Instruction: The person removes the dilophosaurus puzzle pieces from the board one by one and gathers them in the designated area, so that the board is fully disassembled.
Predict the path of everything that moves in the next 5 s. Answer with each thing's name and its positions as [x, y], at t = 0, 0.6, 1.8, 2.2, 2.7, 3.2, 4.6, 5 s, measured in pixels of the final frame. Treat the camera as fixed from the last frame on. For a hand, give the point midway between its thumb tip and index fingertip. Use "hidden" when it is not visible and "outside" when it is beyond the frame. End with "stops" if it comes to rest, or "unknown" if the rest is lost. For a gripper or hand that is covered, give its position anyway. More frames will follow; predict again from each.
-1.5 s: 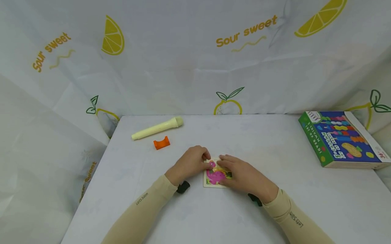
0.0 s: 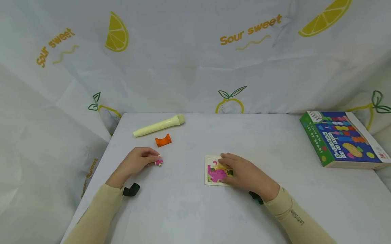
left hand: [163, 158] [162, 159] [222, 161] [223, 164] [224, 164] [225, 165] [225, 159] [225, 159]

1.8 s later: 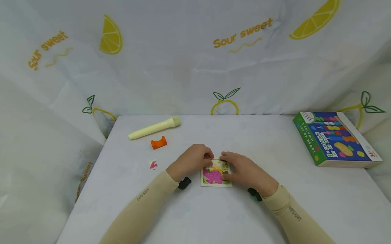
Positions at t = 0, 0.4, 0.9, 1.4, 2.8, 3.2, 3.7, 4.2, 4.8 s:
pale cream puzzle piece: [217, 164] [217, 164] [217, 164] [217, 164] [217, 163] [218, 163] [218, 163] [193, 161] [168, 161]
left hand: [217, 162] [218, 165] [220, 165] [220, 167] [220, 161] [221, 161] [220, 161] [197, 158] [171, 159]

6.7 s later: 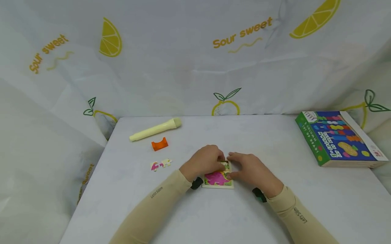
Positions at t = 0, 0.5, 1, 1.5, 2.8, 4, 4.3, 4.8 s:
cream puzzle piece with dark foliage: [226, 165] [226, 165] [226, 165] [226, 165] [177, 156] hidden hidden [175, 157]
left hand: [229, 166] [229, 167] [230, 167] [231, 162] [181, 153] [188, 156] [207, 167] [214, 172]

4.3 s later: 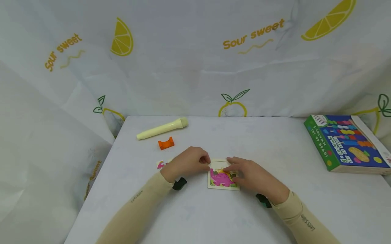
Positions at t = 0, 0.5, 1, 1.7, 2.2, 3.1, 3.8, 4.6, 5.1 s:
pink and green puzzle piece: [213, 173] [213, 173] [216, 173] [216, 173] [216, 172] [211, 171] [167, 173] stops
left hand: [213, 167] [220, 173] [220, 175] [220, 175] [220, 173] [214, 168] [170, 171] stops

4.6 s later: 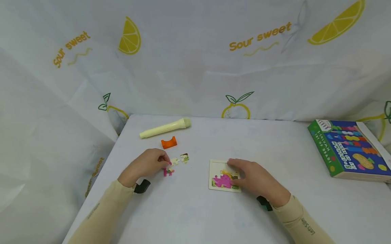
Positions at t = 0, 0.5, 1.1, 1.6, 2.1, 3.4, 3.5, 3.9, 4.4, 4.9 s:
pink and yellow puzzle piece: [224, 176] [224, 176] [224, 176] [224, 176] [224, 176] [225, 175] [225, 175] [225, 175] [219, 171] [186, 171]
left hand: [173, 165] [174, 168] [177, 167] [220, 169] [230, 173] [230, 172] [230, 171] [230, 169] [223, 165] [189, 165]

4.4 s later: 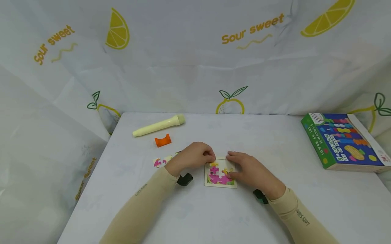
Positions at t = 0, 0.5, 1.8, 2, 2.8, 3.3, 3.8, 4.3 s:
pink and yellow puzzle piece: [214, 167] [180, 168] [174, 170] stops
left hand: [218, 161] [184, 162] [187, 160] [204, 163] [231, 173] [231, 173] [231, 170] [228, 167]

